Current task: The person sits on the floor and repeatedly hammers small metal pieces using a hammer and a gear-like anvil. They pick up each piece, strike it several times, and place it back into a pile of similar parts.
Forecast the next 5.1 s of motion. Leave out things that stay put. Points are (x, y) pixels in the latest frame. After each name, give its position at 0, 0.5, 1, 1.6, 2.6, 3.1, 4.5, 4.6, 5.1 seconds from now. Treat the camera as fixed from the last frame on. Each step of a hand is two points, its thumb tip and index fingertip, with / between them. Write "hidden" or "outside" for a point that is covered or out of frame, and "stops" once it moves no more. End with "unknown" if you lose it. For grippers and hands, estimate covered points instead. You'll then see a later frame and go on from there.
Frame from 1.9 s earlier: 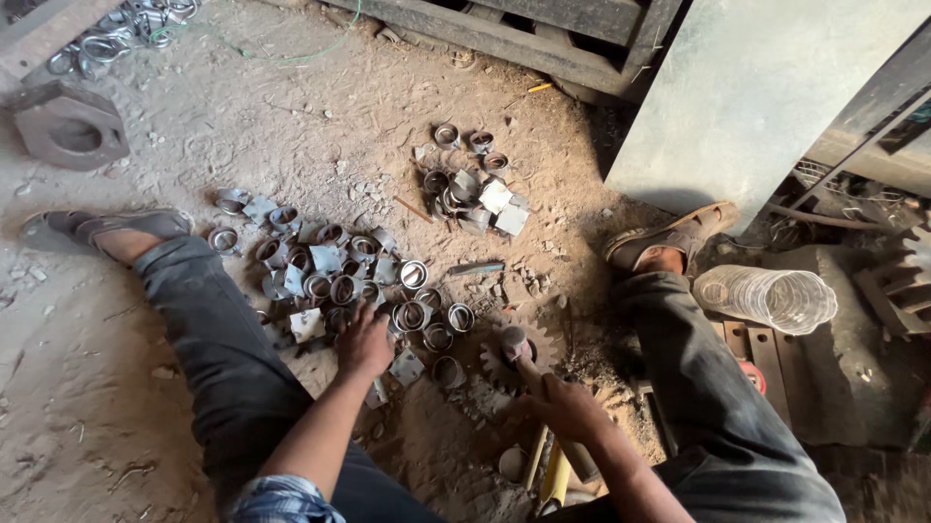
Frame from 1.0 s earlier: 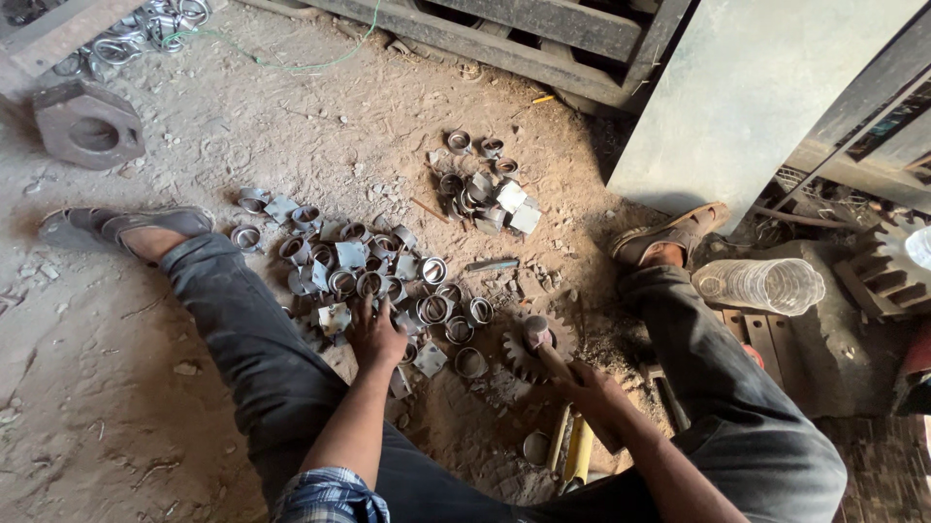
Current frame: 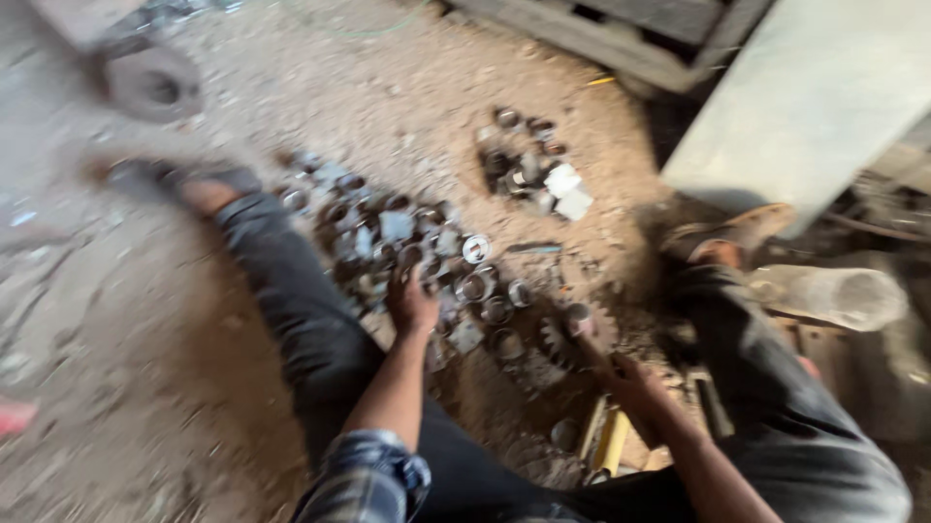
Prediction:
wooden-handled hammer: (595, 353) (598, 353) (593, 346) (592, 346) (647, 292) (642, 310) (597, 335) (600, 333) (592, 337)
metal ring piece with square plate: hidden hidden (405, 244) (474, 231) (550, 315) (549, 320) (553, 325) (555, 327) (550, 320)
left hand: (433, 280)/(417, 260) (436, 281)/(417, 255) (424, 267)/(410, 254) (446, 227)/(453, 227) (523, 311)/(534, 316) (541, 323)/(529, 316) (548, 323)/(527, 312) (549, 324)/(533, 317) (545, 328)/(540, 326)
right hand: (597, 369)/(606, 355) (602, 375)/(608, 360) (597, 372)/(605, 365) (589, 371)/(602, 357) (625, 307)/(632, 312) (626, 311)/(623, 297) (590, 341)/(605, 366) (589, 340)/(608, 363) (590, 345)/(591, 355)

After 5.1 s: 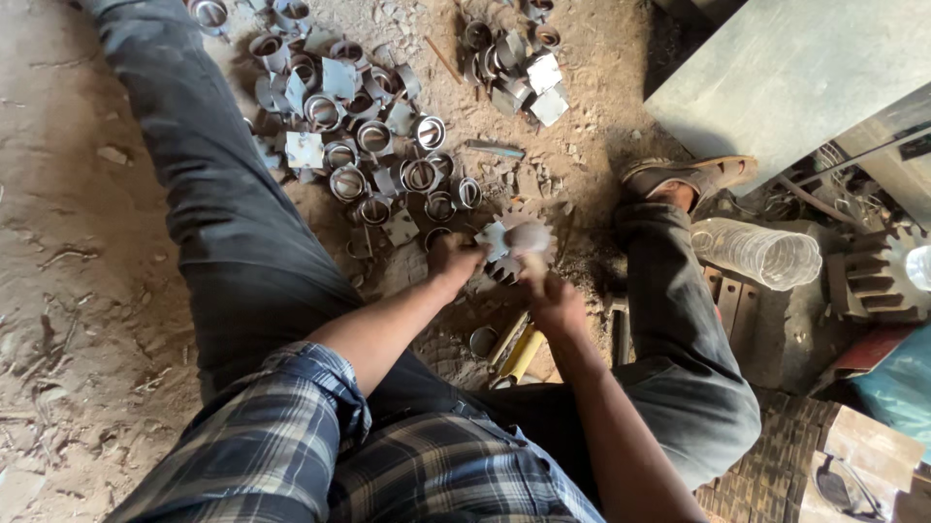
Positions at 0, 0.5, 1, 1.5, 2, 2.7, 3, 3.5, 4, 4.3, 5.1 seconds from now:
wooden-handled hammer: (534, 267) (562, 259) (567, 258) (532, 261) (573, 257) (532, 263) (538, 256) (536, 262) (575, 263) (535, 268) (541, 263)
right hand: (531, 276)/(528, 285) (548, 264)/(555, 258) (555, 265)/(558, 274) (518, 276)/(528, 284) (565, 262)/(554, 271) (526, 275)/(533, 299) (529, 269)/(528, 296) (529, 274)/(530, 296) (564, 272)/(557, 261) (526, 281)/(535, 294) (534, 279)/(532, 298)

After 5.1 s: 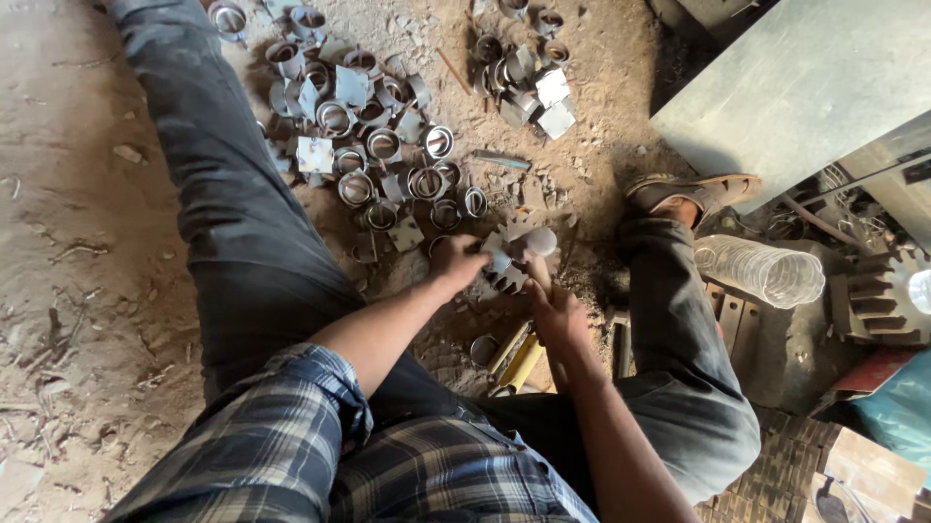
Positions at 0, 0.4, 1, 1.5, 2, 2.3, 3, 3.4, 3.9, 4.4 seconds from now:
wooden-handled hammer: (540, 272) (563, 265) (540, 265) (529, 275) (542, 266) (540, 265) (538, 266) (537, 264) (539, 266) (547, 263)
left hand: (488, 258)/(476, 243) (487, 259)/(482, 250) (485, 266)/(475, 277) (482, 260)/(476, 265) (488, 260)/(478, 273) (488, 260)/(481, 267) stops
right hand: (533, 287)/(531, 306) (553, 275)/(547, 288) (532, 272)/(534, 301) (520, 281)/(530, 306) (537, 275)/(533, 298) (528, 276)/(529, 304) (541, 274)/(532, 303) (538, 273)/(531, 290) (535, 278)/(527, 295) (538, 273)/(533, 300)

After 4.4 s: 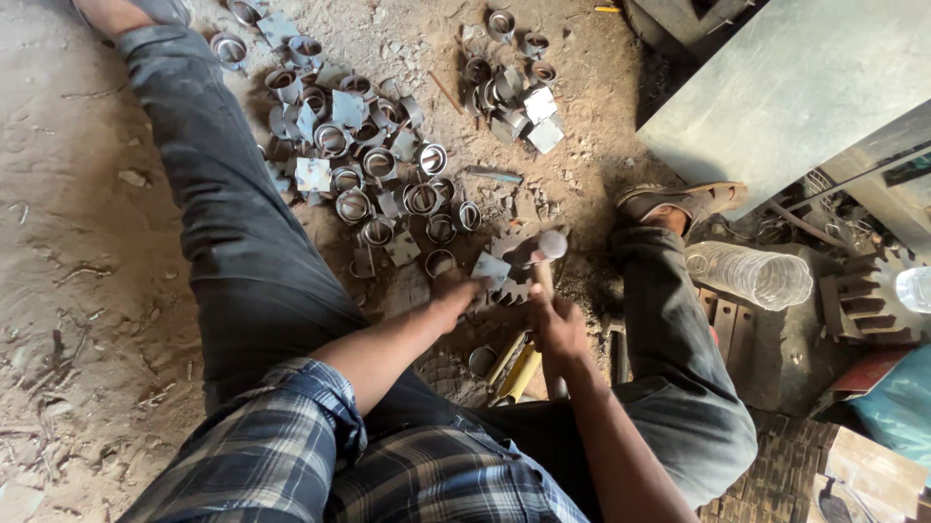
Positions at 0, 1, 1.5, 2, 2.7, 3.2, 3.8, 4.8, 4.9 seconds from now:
wooden-handled hammer: (544, 276) (534, 284) (544, 277) (540, 276) (537, 290) (536, 298) stops
metal ring piece with square plate: (490, 270) (494, 276) (494, 276) (491, 276) (465, 243) (541, 151) (625, 113) stops
metal ring piece with spotted square plate: (420, 199) (420, 199) (420, 199) (420, 199) (420, 199) (420, 199) (420, 199) (470, 194) (473, 205)
left hand: (489, 279)/(481, 281) (486, 278)/(475, 281) (486, 281)/(477, 287) (485, 279)/(480, 282) (462, 248)/(458, 252) (540, 153)/(533, 155) (405, 221)/(404, 203) (445, 184)/(467, 186) (447, 188)/(476, 190)
right hand: (536, 287)/(532, 314) (527, 293)/(529, 320) (537, 284)/(535, 311) (531, 284)/(534, 305) (531, 304)/(536, 330) (526, 313)/(526, 328) (515, 329)/(519, 337) (521, 316)/(525, 325) (520, 318)/(524, 324)

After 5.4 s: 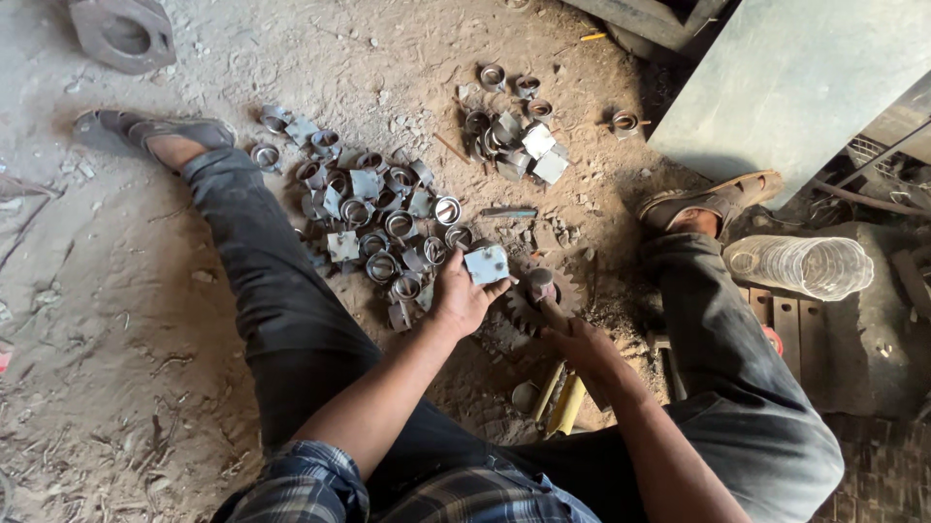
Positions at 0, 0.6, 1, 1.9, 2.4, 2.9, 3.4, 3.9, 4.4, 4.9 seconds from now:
wooden-handled hammer: (554, 315) (557, 314) (558, 306) (590, 296) (561, 314) (573, 302) (567, 299) (558, 306) (595, 294) (578, 283)
metal ring piece with spotted square plate: (486, 266) (491, 275) (513, 295) stops
left hand: (458, 246)/(488, 247) (492, 275)/(489, 270) (516, 294)/(510, 292) (510, 301)/(506, 300) (508, 300)/(499, 299) (508, 302)/(503, 304) (509, 301)/(503, 307) (514, 304)/(506, 309) (506, 298)/(503, 308) (507, 295)/(507, 302)
right hand: (544, 333)/(560, 335) (554, 326)/(561, 343) (554, 317)/(552, 333) (580, 298)/(580, 320) (551, 320)/(562, 324) (563, 311)/(571, 329) (556, 308)/(566, 325) (548, 314)/(569, 337) (582, 295)/(575, 294) (570, 293)/(574, 307)

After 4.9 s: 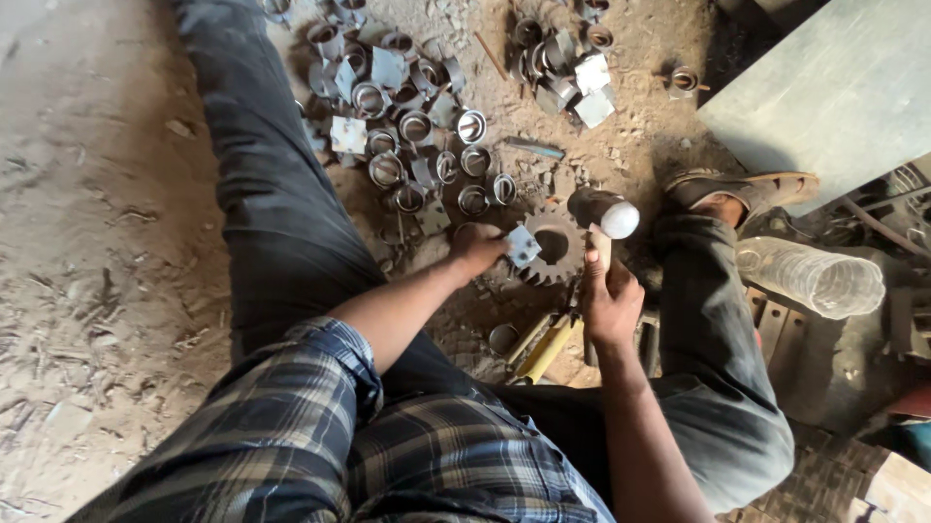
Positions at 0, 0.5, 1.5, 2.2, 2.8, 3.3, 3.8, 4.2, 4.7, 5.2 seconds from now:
wooden-handled hammer: (601, 247) (564, 263) (589, 261) (586, 254) (586, 263) (556, 262) (579, 256) (569, 261) (560, 268) (577, 262)
right hand: (593, 254)/(587, 270) (554, 270)/(564, 294) (580, 269)/(577, 266) (575, 271)/(570, 275) (571, 272)/(572, 288) (544, 280)/(555, 293) (565, 272)/(560, 285) (559, 272)/(557, 296) (547, 281)/(557, 300) (575, 273)/(569, 302)

